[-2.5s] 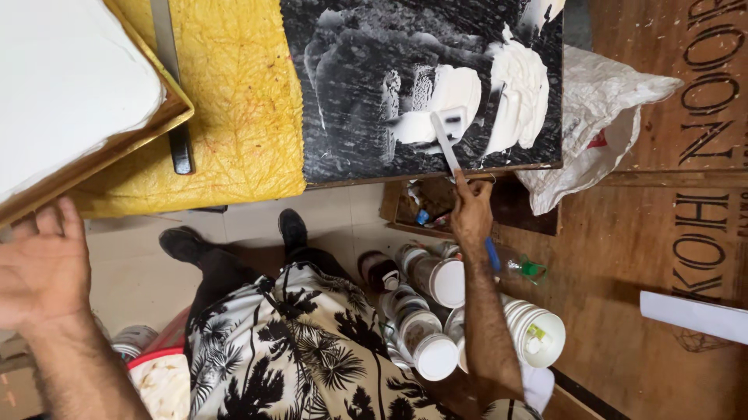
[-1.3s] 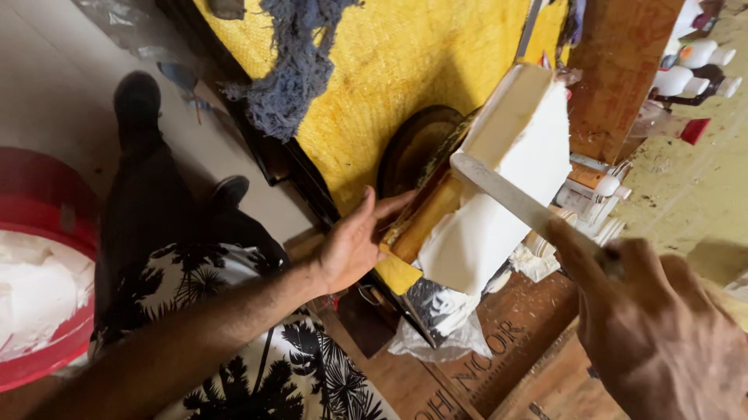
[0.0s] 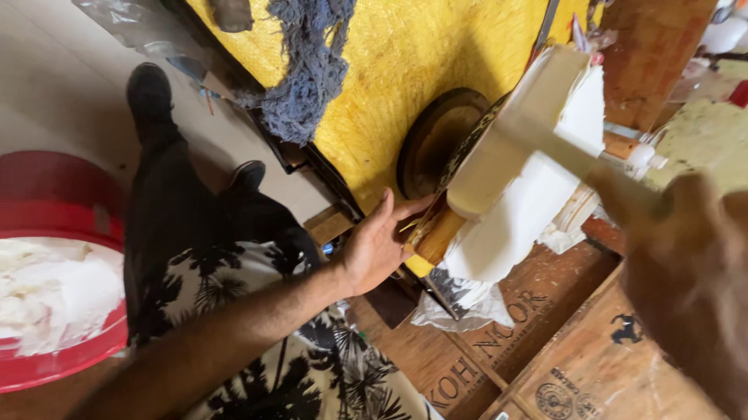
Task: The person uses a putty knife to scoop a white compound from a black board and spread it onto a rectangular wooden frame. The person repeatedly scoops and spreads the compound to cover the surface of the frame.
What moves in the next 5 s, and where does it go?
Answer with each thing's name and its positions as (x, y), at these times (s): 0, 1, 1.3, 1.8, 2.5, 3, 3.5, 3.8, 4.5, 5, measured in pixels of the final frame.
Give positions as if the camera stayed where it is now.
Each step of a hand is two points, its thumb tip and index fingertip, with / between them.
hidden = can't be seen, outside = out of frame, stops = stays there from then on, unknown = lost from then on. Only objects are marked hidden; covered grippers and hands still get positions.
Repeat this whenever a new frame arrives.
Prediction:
blue-handled palette knife: (608, 181) (472, 330) (473, 313) (476, 320) (461, 307) (575, 341) (547, 270) (520, 297) (510, 307) (518, 308)
white-coated rectangular slab on gold board: (520, 169) (413, 97) (350, 58) (350, 58) (349, 64) (450, 152) (512, 185) (521, 186) (526, 194) (526, 201)
left hand: (384, 196)/(433, 200) (375, 269)/(390, 236) (451, 319)/(445, 283) (432, 292)/(455, 268) (409, 234)/(431, 200) (382, 228)/(412, 212) (400, 220)/(437, 224) (401, 216)/(445, 220) (399, 207)/(451, 217) (409, 204)/(456, 208)
right hand: (629, 221)/(593, 173) (463, 338)/(469, 326) (468, 316)/(475, 310) (474, 312)/(479, 310) (466, 306)/(464, 293) (585, 355)/(585, 332) (562, 293)/(536, 260) (542, 319)/(516, 287) (533, 331)/(509, 297) (547, 323)/(517, 297)

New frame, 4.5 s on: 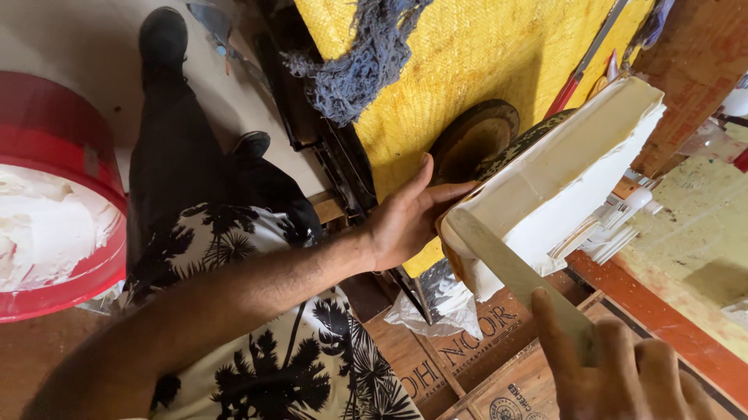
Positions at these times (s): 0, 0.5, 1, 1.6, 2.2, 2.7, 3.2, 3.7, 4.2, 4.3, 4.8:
blue-handled palette knife: (555, 309) (569, 311) (537, 363) (458, 335) (448, 324) (443, 329) (452, 330) (438, 321) (555, 381) (574, 369) (593, 298)
white-coated rectangular slab on gold board: (552, 187) (550, 196) (545, 183) (374, 54) (401, 52) (392, 80) (376, 59) (353, 36) (442, 197) (462, 212) (488, 240)
left hand: (422, 160)/(481, 188) (437, 155)/(488, 178) (437, 148)/(494, 166) (433, 279)/(419, 205) (476, 295)/(468, 232) (527, 343)/(505, 265) (494, 295)/(477, 230) (464, 263)/(457, 177) (438, 236)/(459, 198) (437, 232)/(452, 197) (436, 214)/(468, 208)
right hand: (586, 345)/(555, 296) (609, 337)/(569, 296) (546, 389)/(520, 343) (454, 350)/(458, 338) (442, 323)/(450, 318) (444, 333)/(449, 326) (443, 331)/(455, 322) (443, 325)/(444, 308) (566, 410)/(567, 380) (582, 404)/(585, 372) (600, 333)/(589, 293)

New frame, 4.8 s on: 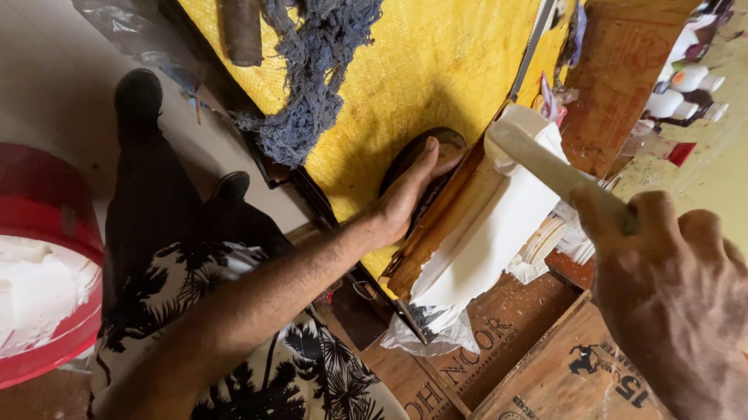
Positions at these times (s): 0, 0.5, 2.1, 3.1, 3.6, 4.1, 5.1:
blue-handled palette knife: (590, 195) (603, 168) (471, 338) (443, 328) (566, 357) (529, 287) (536, 281)
white-coated rectangular slab on gold board: (485, 216) (486, 203) (406, 157) (489, 204) (463, 197) (487, 217) (501, 224)
left hand: (428, 150)/(460, 157) (426, 145)/(462, 150) (353, 201)/(344, 182) (485, 263)/(463, 207) (363, 256)/(390, 225) (385, 240)/(421, 240) (397, 239)/(430, 242)
right hand: (602, 226)/(586, 193) (604, 192)/(602, 167) (471, 336)/(477, 327) (450, 326)/(447, 312) (569, 370)/(573, 345) (536, 314)/(525, 282) (537, 299)/(532, 267)

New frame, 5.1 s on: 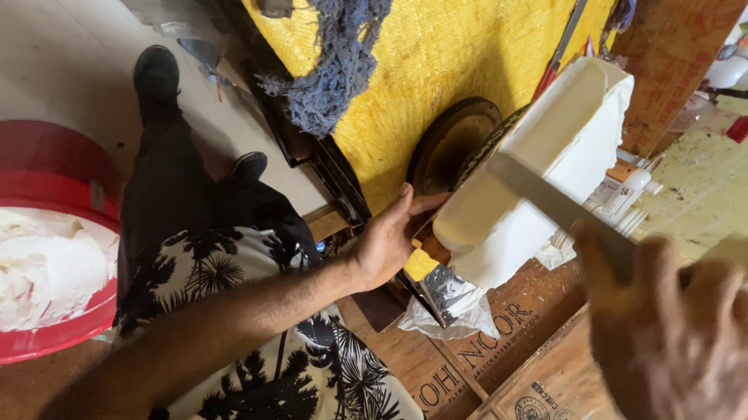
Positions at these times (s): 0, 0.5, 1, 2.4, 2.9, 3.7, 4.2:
blue-handled palette knife: (602, 239) (538, 279) (565, 326) (455, 300) (451, 319) (537, 299) (510, 302)
white-coated rectangular slab on gold board: (532, 175) (525, 164) (477, 160) (440, 131) (423, 150) (496, 175) (519, 175)
left hand: (402, 192)/(445, 199) (393, 184)/(442, 193) (341, 173)/(386, 182) (343, 246)/(351, 210) (361, 256)/(370, 185) (332, 210)/(394, 204) (342, 196)/(417, 204)
right hand: (603, 265)/(595, 220) (571, 312)/(538, 264) (539, 373)/(542, 353) (455, 297)/(459, 287) (454, 323)/(456, 306) (568, 339)/(527, 295) (546, 333)/(490, 282)

